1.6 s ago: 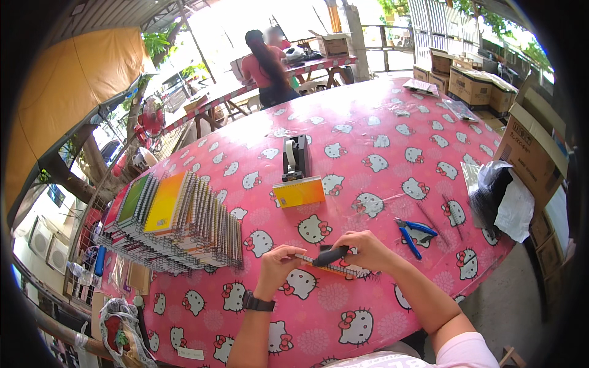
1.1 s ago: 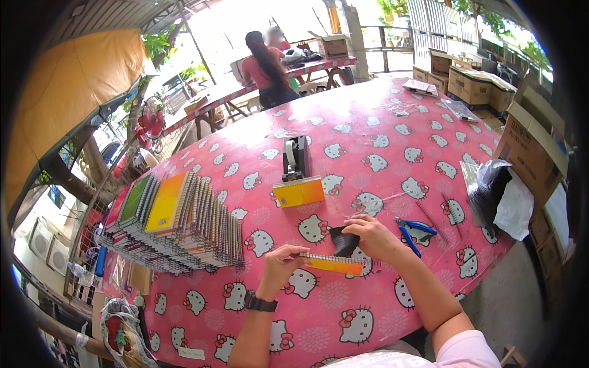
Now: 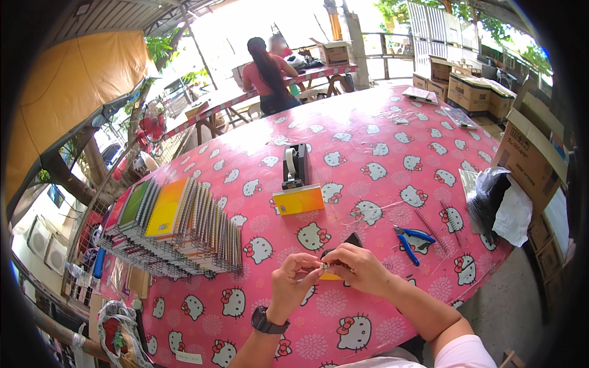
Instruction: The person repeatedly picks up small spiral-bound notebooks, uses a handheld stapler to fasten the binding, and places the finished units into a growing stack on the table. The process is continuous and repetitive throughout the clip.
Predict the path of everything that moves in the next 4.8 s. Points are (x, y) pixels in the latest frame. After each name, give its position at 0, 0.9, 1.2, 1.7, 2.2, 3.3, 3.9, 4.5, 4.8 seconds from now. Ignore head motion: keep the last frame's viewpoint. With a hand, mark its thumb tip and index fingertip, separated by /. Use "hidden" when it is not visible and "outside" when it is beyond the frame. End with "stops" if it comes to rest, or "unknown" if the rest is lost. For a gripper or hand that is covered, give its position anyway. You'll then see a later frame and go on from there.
black curved rubber tool: (350, 243) (350, 243) (350, 243) (350, 243) (341, 253) (347, 252) (341, 250) stops
yellow-orange notebook: (329, 272) (333, 276) (336, 280) (152, 206) (171, 196) (165, 204) stops
yellow-orange notebook: (298, 201) (298, 201) (298, 201) (298, 201) (298, 201) (301, 200) (282, 252) (302, 271) (304, 272)
black spiral binding coil: (431, 231) (431, 231) (431, 231) (431, 231) (431, 231) (431, 231) (431, 229) (362, 236) (350, 251)
left hand: (319, 270)/(314, 260) (326, 270)/(314, 263) (326, 262)/(324, 257) (137, 152)/(137, 151) (190, 202)/(178, 177) (301, 187)/(301, 188) (278, 243)/(276, 237) (308, 265)/(312, 261) (313, 270)/(316, 266)
right hand: (328, 273)/(327, 260) (330, 271)/(334, 266) (334, 264)/(331, 241) (336, 254)/(336, 229) (335, 269)/(331, 250) (361, 229)/(360, 220) (416, 223)/(421, 216) (364, 235)/(357, 228) (345, 257)/(340, 251)

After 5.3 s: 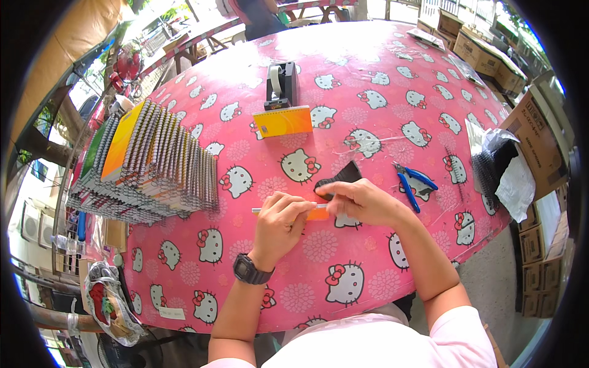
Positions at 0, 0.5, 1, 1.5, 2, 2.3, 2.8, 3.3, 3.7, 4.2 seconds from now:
black curved rubber tool: (341, 179) (339, 187) (334, 188) (344, 205) (336, 200) (331, 211) (327, 206) (326, 208) (348, 177) (358, 179)
yellow-orange notebook: (294, 213) (293, 220) (295, 218) (299, 215) (298, 216) (301, 217) (303, 215) (310, 216) (325, 214) (326, 199)
black spiral binding coil: (348, 207) (364, 225) (363, 227) (366, 231) (353, 222) (339, 222) (335, 219) (342, 222) (328, 207) (333, 191)
left hand: (306, 211)/(311, 204) (330, 224)/(325, 212) (328, 222)/(325, 211) (311, 221)/(302, 210) (309, 220)/(301, 211) (313, 217)/(300, 186) (283, 211)/(277, 189) (289, 212)/(291, 202) (292, 211)/(293, 198) (314, 195)/(309, 183)
right hand: (335, 206)/(325, 196) (341, 181)/(350, 156) (326, 210)/(340, 166) (352, 210)/(333, 202) (349, 208)/(335, 202) (336, 213)/(327, 204) (329, 208)/(321, 203) (331, 208)/(323, 199) (341, 191)/(342, 168) (329, 195)/(326, 182)

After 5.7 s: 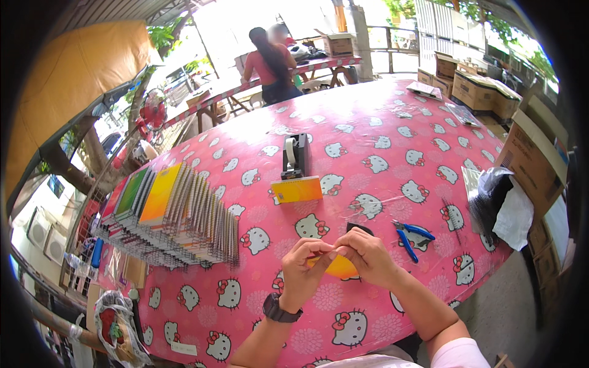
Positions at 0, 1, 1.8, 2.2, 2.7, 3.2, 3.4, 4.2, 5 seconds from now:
black curved rubber tool: (359, 231) (359, 231) (359, 248) (373, 231) stops
yellow-orange notebook: (337, 265) (167, 185) stops
yellow-orange notebook: (297, 190) (297, 190) (300, 191) (308, 234) (303, 261) (311, 262) (298, 261) (307, 264) (309, 264)
black spiral binding coil: (452, 221) (452, 221) (452, 221) (453, 216) (361, 250) (336, 263) (331, 265) (340, 261) (353, 255)
left hand: (332, 253)/(330, 246) (151, 203)/(136, 196) (309, 183)/(311, 178) (312, 227)/(316, 221) (317, 255)/(321, 249) (320, 265)/(325, 253) (313, 260)/(319, 250) (326, 262)/(324, 257) (327, 264)/(327, 258)
right hand: (338, 251)/(341, 246) (336, 254)/(337, 233) (350, 246)/(347, 231) (450, 208)/(456, 203) (354, 248)/(354, 240) (325, 270)/(329, 244) (322, 273)/(324, 249) (339, 257)/(332, 247) (344, 264)/(337, 256)

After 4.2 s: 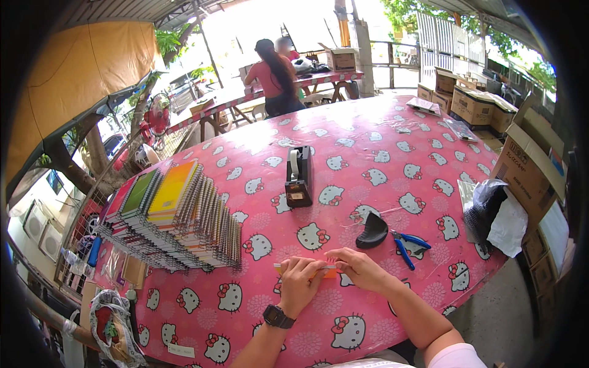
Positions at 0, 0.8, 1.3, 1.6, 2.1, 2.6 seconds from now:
black spiral binding coil: (339, 265) (351, 260) (349, 262) (347, 264) (349, 265) (357, 283)
left hand: (323, 269)/(322, 264) (325, 271)/(324, 264) (324, 271)/(324, 265) (325, 271)/(321, 268) (326, 271)/(321, 264) (338, 278)/(334, 268)
right hand: (336, 264)/(329, 254) (341, 271)/(334, 262) (342, 269)/(336, 263) (344, 272)/(337, 265) (341, 271)/(333, 256) (371, 256)/(375, 226)

